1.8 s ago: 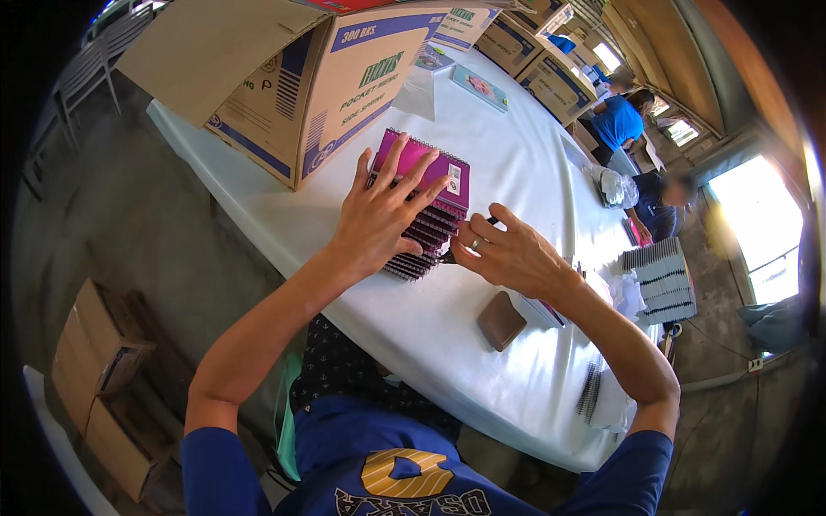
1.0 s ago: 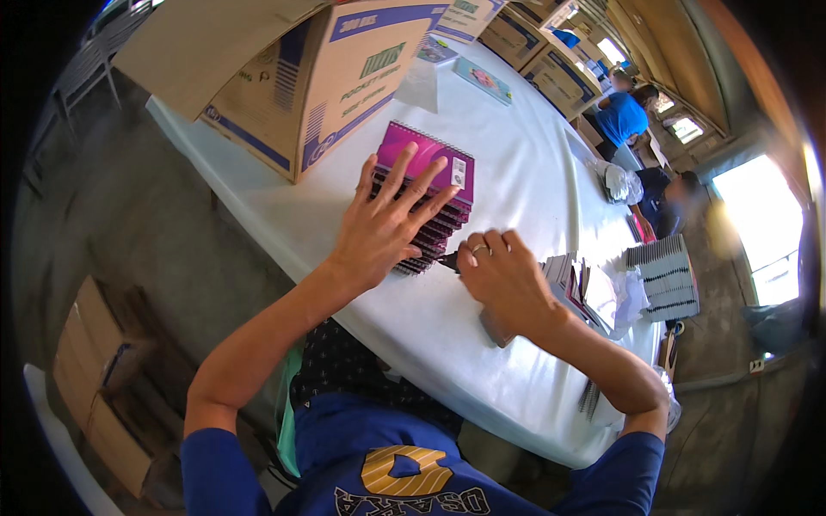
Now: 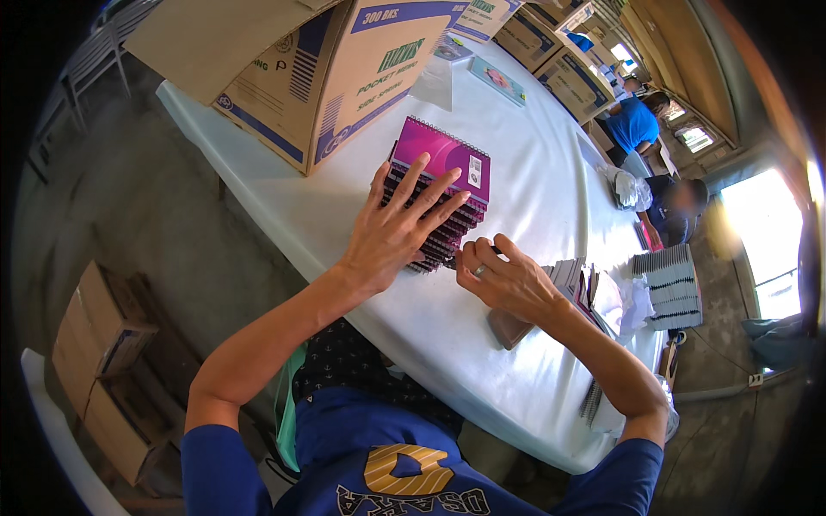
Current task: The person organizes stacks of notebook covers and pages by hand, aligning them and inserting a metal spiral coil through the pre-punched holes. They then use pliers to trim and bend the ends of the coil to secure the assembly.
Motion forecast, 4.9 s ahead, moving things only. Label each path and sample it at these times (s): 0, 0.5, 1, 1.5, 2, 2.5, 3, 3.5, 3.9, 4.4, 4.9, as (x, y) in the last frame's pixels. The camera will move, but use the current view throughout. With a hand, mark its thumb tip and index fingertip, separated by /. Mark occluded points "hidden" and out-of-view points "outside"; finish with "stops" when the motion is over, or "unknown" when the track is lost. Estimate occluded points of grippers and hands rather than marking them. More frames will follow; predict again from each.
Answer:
stack of purple spiral notebooks: (436, 191) (436, 191) (436, 191) (436, 191) (436, 191) (436, 191) (436, 191) (436, 184) (450, 187) (540, 181) (554, 160)
blue-handled pliers: (471, 259) (463, 264) (460, 269) (450, 270) (453, 268) (444, 278) (470, 335) stops
left hand: (420, 258)/(466, 195) (418, 261)/(463, 199) (417, 259)/(462, 203) (419, 259)/(458, 204) (412, 265)/(453, 211) (413, 266)/(445, 203) (388, 248)/(374, 250) (409, 136)/(420, 163) (436, 130)/(450, 166) (540, 131)/(546, 167) (564, 125)/(563, 153)
right hand: (481, 272)/(471, 261) (475, 275)/(470, 266) (478, 282)/(474, 270) (455, 290)/(461, 283) (459, 281)/(454, 275) (453, 299)/(456, 281) (489, 139)/(489, 138) (457, 136)/(425, 172) (490, 168)/(444, 194) (563, 169)/(527, 173) (581, 161)/(552, 163)

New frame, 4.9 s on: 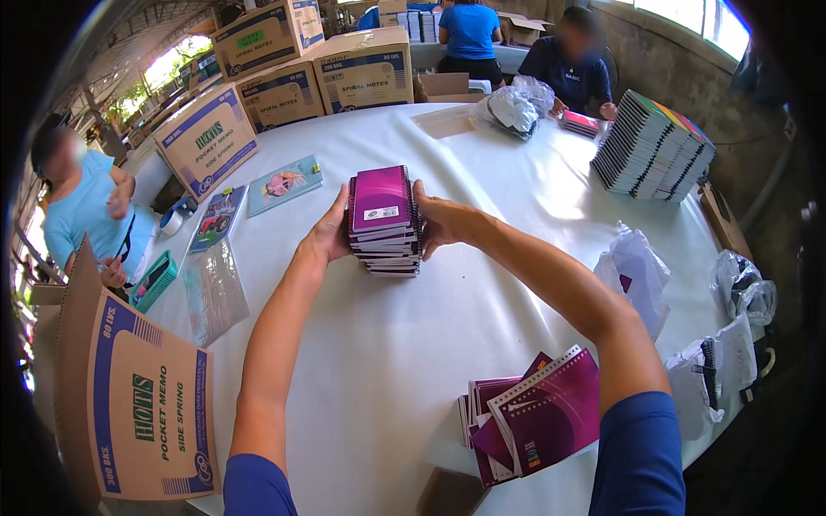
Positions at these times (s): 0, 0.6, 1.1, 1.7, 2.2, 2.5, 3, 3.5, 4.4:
blue-handled pliers: outside outside outside outside (513, 503) outside stops
brown leather pad: (452, 494) (452, 494) (452, 494) (494, 469) (565, 451) (563, 472) stops
purple pocket notebook: (549, 410) (549, 410) (549, 410) (532, 375) (519, 384) (528, 466) (448, 503) outside outside
purple pocket notebook: hidden hidden hidden hidden hidden hidden (505, 350) (466, 335) (466, 335)
purple punched cover sheet: hidden hidden hidden hidden (568, 341) (595, 387) (538, 375) (547, 374) (547, 374)
left hand: (347, 177)/(390, 193) (317, 330)/(297, 288) (392, 419)/(355, 348) (491, 360)/(463, 334) (490, 360)/(471, 317) (489, 414)/(498, 364) (382, 449)/(381, 395) outside/(372, 463) outside/(456, 491)

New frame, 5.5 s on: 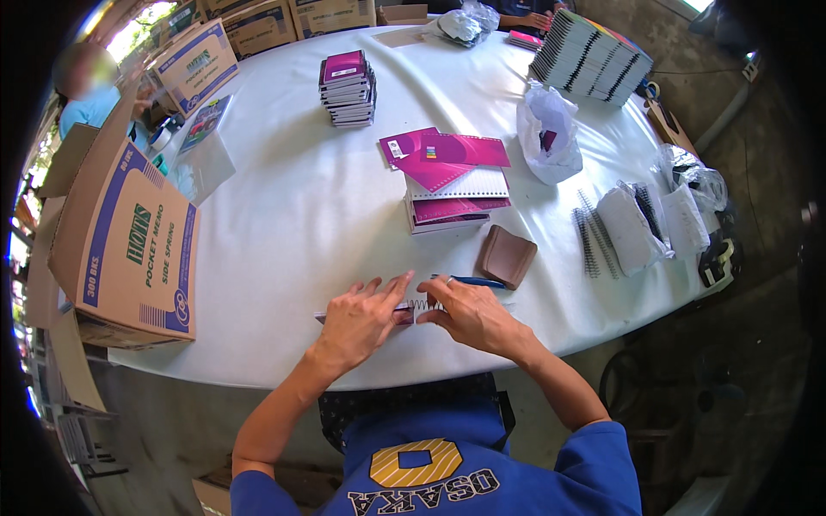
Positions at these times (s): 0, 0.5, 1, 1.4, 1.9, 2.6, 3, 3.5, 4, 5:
brown leather pad: (506, 257) (506, 257) (506, 257) (506, 257) (515, 249) (414, 316) (407, 306) (395, 296) (386, 287) (522, 266)
purple pocket notebook: (368, 316) (368, 322) (366, 318) (383, 322) (366, 327) (367, 324) (365, 317) (369, 307) (373, 307) (350, 307)
metal spiral coil: (445, 306) (459, 305) (450, 305) (458, 322) (453, 336) (425, 328) (421, 326) (405, 317) (385, 310) (359, 309)
left hand: (402, 315)/(414, 270) (410, 328)/(422, 285) (409, 324)/(418, 285) (397, 332)/(410, 307) (382, 338)/(387, 291) (379, 338)/(378, 275) (368, 335)/(367, 271) (365, 310)/(333, 237) (366, 306)/(335, 244) (348, 323)/(363, 283)
right hand: (430, 312)/(428, 297) (426, 320)/(420, 304) (433, 314)/(423, 303) (419, 334)/(416, 317) (518, 279)/(512, 243) (442, 320)/(401, 306) (422, 316)/(391, 300) (416, 299)/(387, 286) (399, 297)/(388, 281) (361, 316)/(355, 304)

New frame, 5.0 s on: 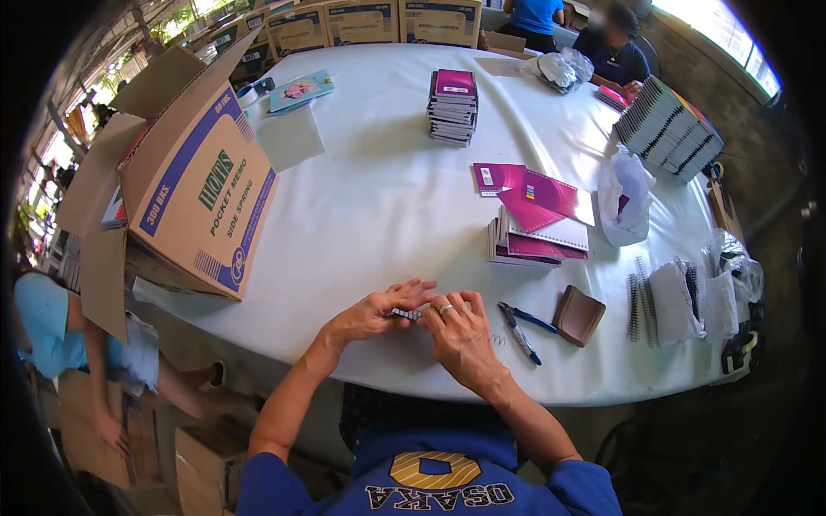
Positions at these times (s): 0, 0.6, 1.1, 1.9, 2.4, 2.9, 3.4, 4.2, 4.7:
blue-handled pliers: (524, 328) (509, 321) (451, 327) (495, 335) stops
purple pocket notebook: (416, 315) (415, 288) (416, 286) (361, 261) stops
purple pocket notebook: (497, 178) (497, 178) (497, 178) (497, 178) (497, 178) (502, 184) (505, 171) (419, 338) (423, 339)
purple punched cover sheet: (556, 196) (556, 196) (556, 196) (556, 196) (588, 187) (580, 171) (621, 177) (419, 342) (423, 343)
metal spiral coil: (432, 319) (436, 289) (436, 283) (384, 260) stops
left hand: (411, 329)/(433, 295) (433, 320)/(427, 284) (431, 314)/(418, 278) (402, 281)/(395, 214) (510, 218)/(501, 175) (485, 217)/(501, 176) (488, 181)/(510, 163) (384, 355)/(383, 279) (393, 337)/(357, 277)
right hand: (425, 326)/(423, 313) (507, 343)/(509, 315) (451, 349)/(445, 320) (585, 241)/(584, 232) (613, 191)/(609, 200) (609, 177)/(608, 183) (645, 190)/(642, 193) (451, 340)/(468, 320) (437, 347)/(449, 332)

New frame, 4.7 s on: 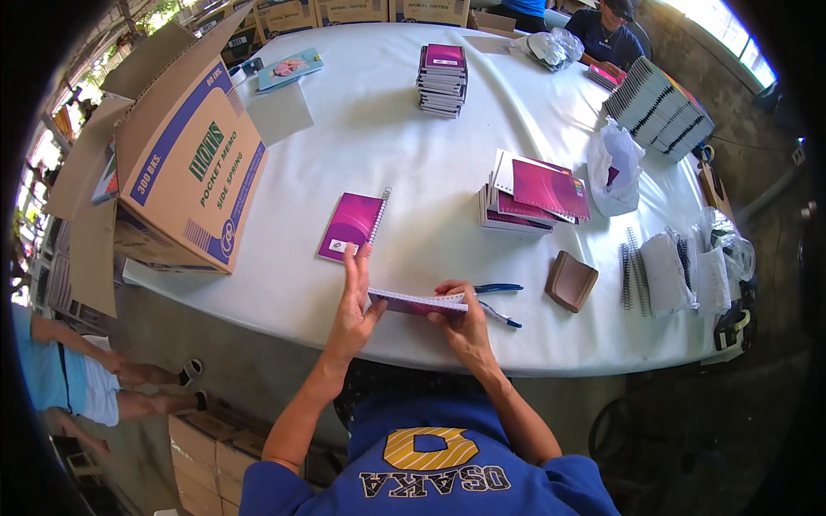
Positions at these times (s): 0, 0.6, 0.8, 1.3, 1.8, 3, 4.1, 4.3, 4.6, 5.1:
brown leather pad: (570, 281) (570, 281) (570, 281) (570, 281) (570, 281) (569, 278) (446, 292) (445, 288) (438, 280) (436, 276)
purple pocket notebook: (417, 302) (411, 312) (420, 307) (425, 303) (425, 299) (426, 318) (422, 305) stops
metal spiral coil: hidden hidden (635, 253) (639, 240) (494, 304) (482, 346) (470, 310) (464, 305) (445, 309) (427, 300)
left hand: (386, 301)/(349, 240) (430, 325)/(447, 287) (438, 321)/(463, 288) (447, 315)/(457, 273) (449, 315)/(457, 275) (445, 343)/(475, 311) (417, 317)/(421, 264) (419, 311)/(414, 235) (413, 309)/(375, 232) (409, 305)/(390, 246)
right hand: (431, 312)/(443, 296) (503, 301)/(508, 279) (627, 253)/(630, 250) (631, 240)/(635, 232) (473, 310)/(470, 295) (568, 307)/(569, 274) (468, 299)/(450, 288) (471, 285)/(446, 284) (456, 276)/(443, 281) (456, 279)/(440, 278)

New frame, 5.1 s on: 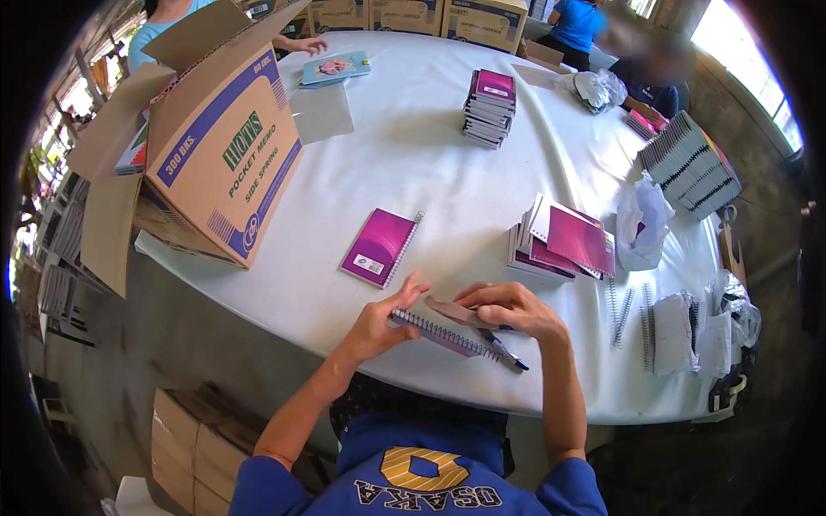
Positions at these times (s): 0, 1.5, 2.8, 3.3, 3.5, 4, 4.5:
brown leather pad: (458, 312) (586, 331) stops
purple pocket notebook: (436, 334) (424, 262) (381, 239) stops
purple unbound notebook: (577, 239) (577, 239) (575, 231) (615, 229) (549, 269) (456, 339) (474, 342)
metal spiral coil: (447, 335) (436, 251) (358, 235) stops
left hand: (425, 335)/(415, 272) (397, 275)/(410, 240) (541, 224)/(525, 206) (547, 260)/(511, 192) (548, 325)/(543, 280) (432, 338)/(440, 279) (478, 359)/(482, 290)
right hand: (479, 319)/(460, 312) (481, 317)/(500, 277) (596, 232)/(601, 249) (633, 246)/(628, 250) (570, 305)/(566, 288) (462, 348)/(476, 334) (456, 351)/(465, 340)

